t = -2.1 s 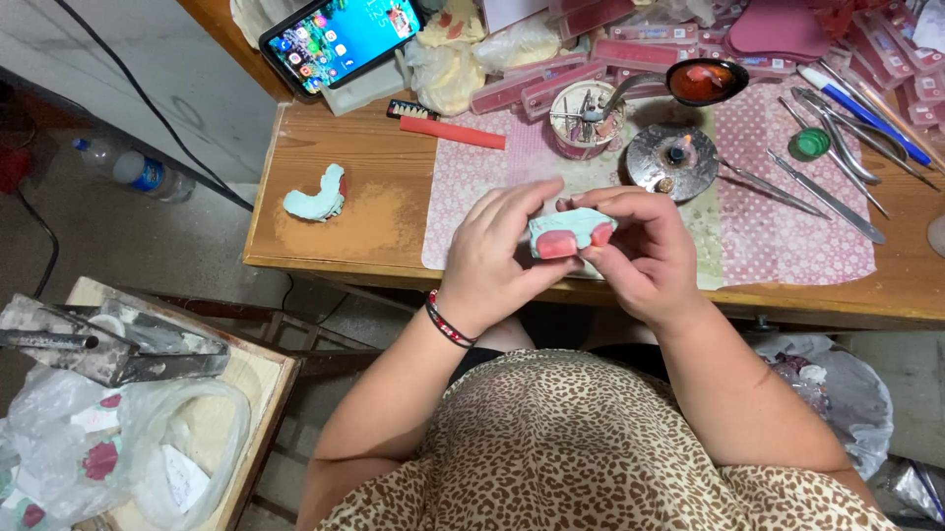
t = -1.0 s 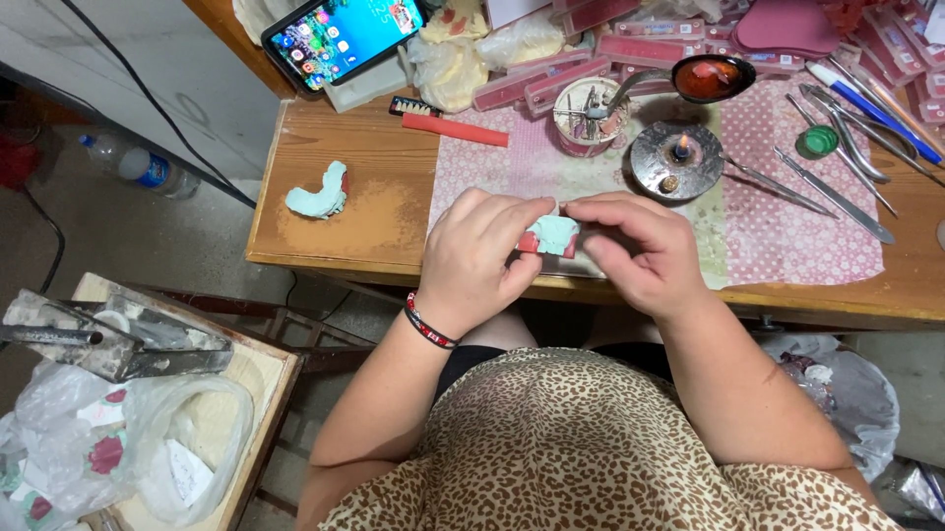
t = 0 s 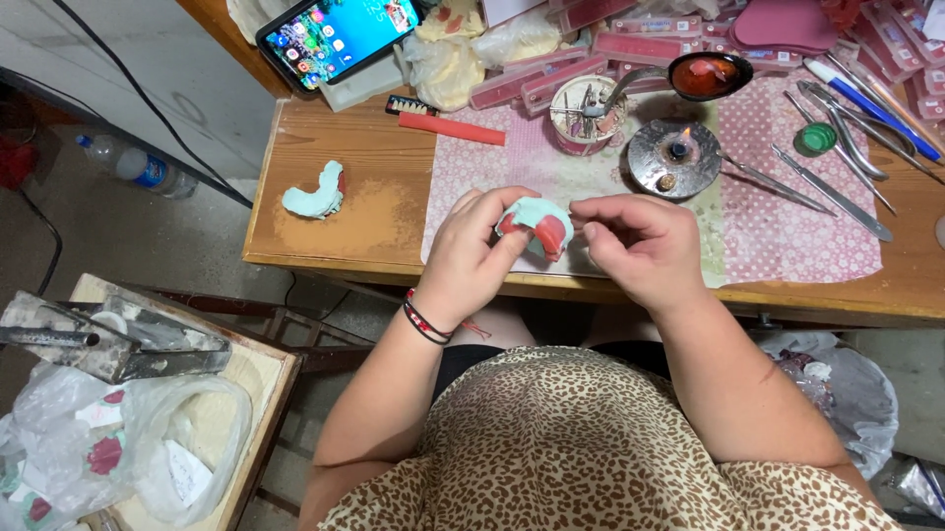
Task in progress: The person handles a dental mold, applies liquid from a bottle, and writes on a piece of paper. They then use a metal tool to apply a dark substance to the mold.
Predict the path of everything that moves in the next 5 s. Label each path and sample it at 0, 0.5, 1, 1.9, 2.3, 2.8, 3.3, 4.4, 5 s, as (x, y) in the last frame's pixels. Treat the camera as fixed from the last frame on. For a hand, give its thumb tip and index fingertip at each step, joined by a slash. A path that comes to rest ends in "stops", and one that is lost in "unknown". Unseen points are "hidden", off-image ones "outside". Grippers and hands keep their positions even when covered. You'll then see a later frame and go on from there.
light green dental mold with red wax rims and palate: (536, 226) (536, 219) (538, 220) (459, 211) (432, 206) (427, 192) (451, 199) (537, 208) (524, 207)
translucent bottle with metal nozzle: (941, 232) (941, 232) (941, 232) (941, 232) (941, 232) (941, 232) (941, 232) (631, 256) (595, 252)
left hand: (526, 227)/(532, 194) (530, 223)/(532, 190) (533, 228)/(536, 194) (452, 218)/(446, 187) (424, 212)/(421, 186) (420, 195)/(415, 174) (444, 199)/(436, 180) (511, 211)/(534, 187) (495, 201)/(520, 186)
right hand: (587, 225)/(580, 214) (571, 240)/(568, 214) (564, 249)/(566, 219) (770, 58)/(771, 62) (758, 96)/(740, 120) (468, 278)/(502, 190) (883, 320)/outside (591, 303)/(643, 229) (563, 283)/(607, 222)

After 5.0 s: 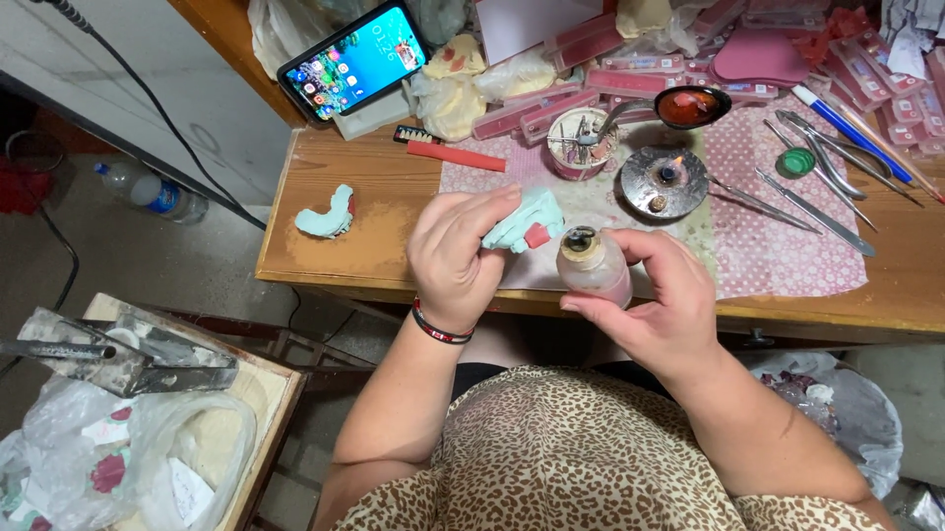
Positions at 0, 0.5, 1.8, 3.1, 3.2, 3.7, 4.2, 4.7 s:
light green dental mold with red wax rims and palate: (526, 223) (499, 217) (507, 197) (500, 206) stops
translucent bottle with metal nozzle: (592, 267) (578, 265) (583, 219) (577, 244) (577, 245) (582, 248) (575, 260) (540, 268)
left hand: (499, 218)/(521, 203) (504, 217)/(480, 202) (516, 237)/(467, 160) (525, 248)/(464, 182) (524, 249)/(463, 182) (514, 250)/(472, 184) (507, 254)/(470, 185) (523, 239)/(463, 175)
right hand: (562, 294)/(602, 237) (546, 298)/(590, 233) (555, 243)/(602, 198) (553, 261)/(594, 223) (551, 264)/(591, 227) (556, 276)/(594, 228) (553, 288)/(587, 236) (515, 304)/(552, 244)

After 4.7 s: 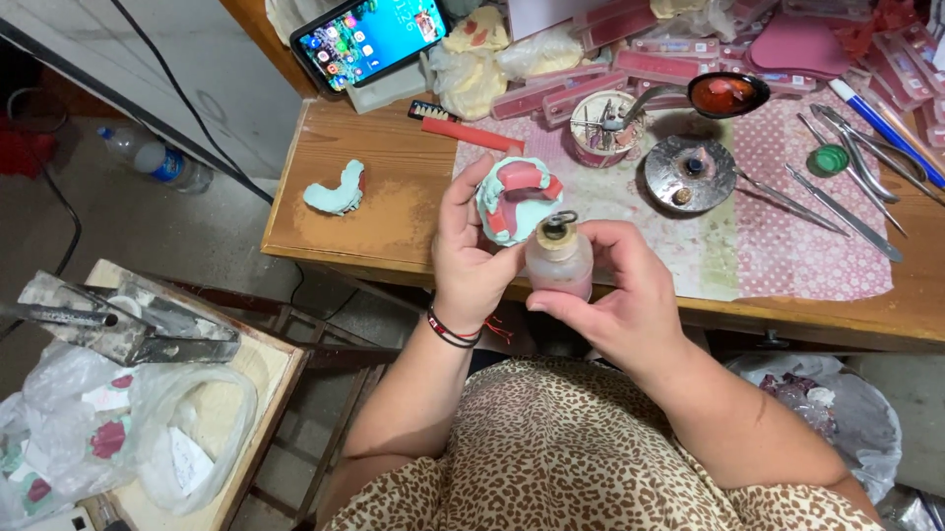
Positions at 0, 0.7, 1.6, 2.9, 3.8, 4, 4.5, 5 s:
light green dental mold with red wax rims and palate: (518, 198) (514, 200) (315, 223) (388, 195) (384, 204) (383, 205) (387, 207) (407, 195)
translucent bottle with metal nozzle: (560, 261) (584, 266) hidden hidden hidden hidden hidden hidden
left hand: (544, 230)/(487, 160) (545, 237)/(482, 162) (282, 251)/(259, 202) (393, 224)/(416, 208) (364, 231)/(388, 226) (363, 229)/(388, 226) (375, 230)/(386, 215) (435, 195)/(394, 178)
right hand: (533, 297)/(576, 237) (558, 298)/(602, 242) unknown

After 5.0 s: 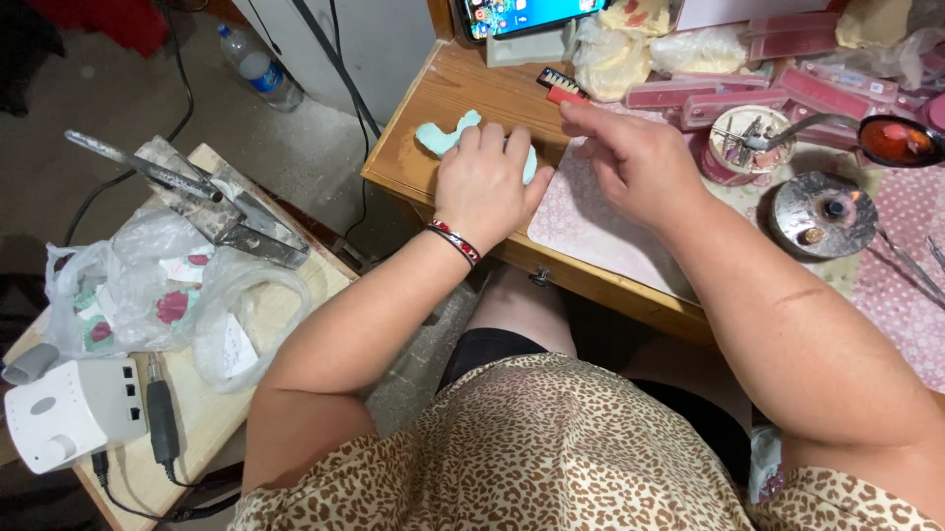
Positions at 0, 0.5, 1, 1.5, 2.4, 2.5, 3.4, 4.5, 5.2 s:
light green dental mold with red wax rims and palate: (523, 161) (520, 218) (492, 280) (400, 345) (257, 326) (233, 339) hidden (227, 335) (227, 335)
small handwritten paper slip: (236, 345) (236, 345) (236, 345) (236, 345) (236, 345) (235, 346) (228, 354) (314, 350) (346, 339)
left hand: (550, 168)/(517, 140) (475, 165)/(557, 197) (466, 229)/(519, 266) (366, 294)/(423, 319) (225, 362)/(222, 346) (226, 364)/(209, 335) (204, 411)/(152, 360) (265, 398)/(272, 356) (274, 372)/(252, 366)
right hand: (606, 149)/(565, 110) (557, 181)/(550, 134) (479, 274)/(480, 253) (362, 347)/(355, 317) (259, 365)/(234, 317) (241, 368)/(216, 331) (255, 362)/(218, 363) (296, 357)/(281, 340) (351, 352)/(342, 308)

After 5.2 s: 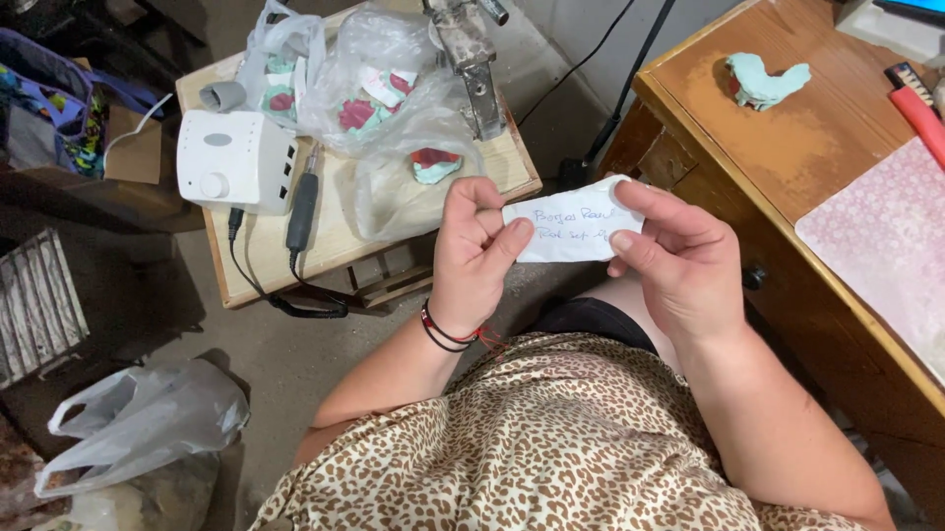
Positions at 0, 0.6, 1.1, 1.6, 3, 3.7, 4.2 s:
small handwritten paper slip: (571, 226) (566, 230) (518, 251) (413, 158) hidden hidden hidden
left hand: (529, 217)/(509, 200) (539, 245)/(540, 214) (493, 262)/(507, 233) (402, 175)/(401, 141) unknown
right hand: (607, 239)/(624, 191) (609, 234)/(626, 192) (543, 239)/(543, 212) (533, 238)/(536, 176) outside outside outside

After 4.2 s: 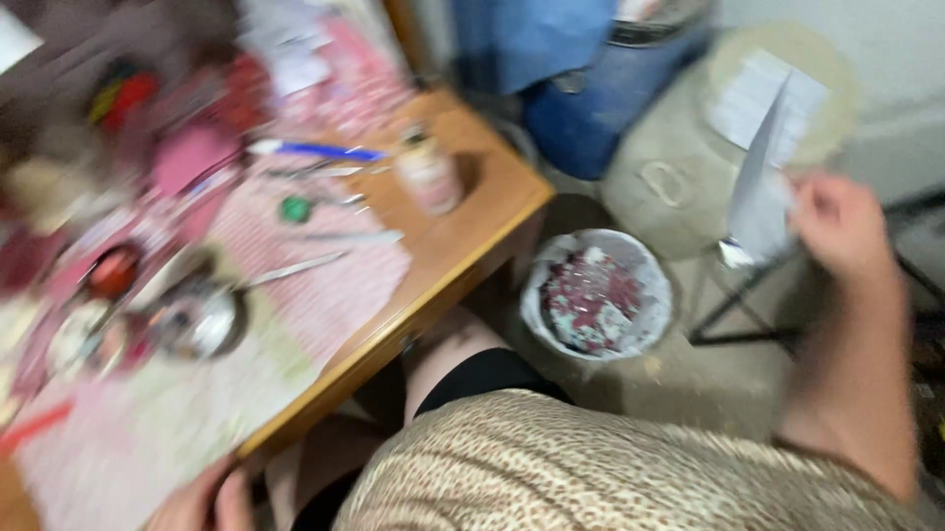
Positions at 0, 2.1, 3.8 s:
white paper sheet with a row of handwriting: (762, 177) outside outside
blue pen with white cap: (317, 150) hidden (21, 485)
left hand: (229, 472)/(231, 454) outside outside
right hand: (794, 201)/(803, 219) (389, 150)/(394, 125) (41, 469)/(56, 437)

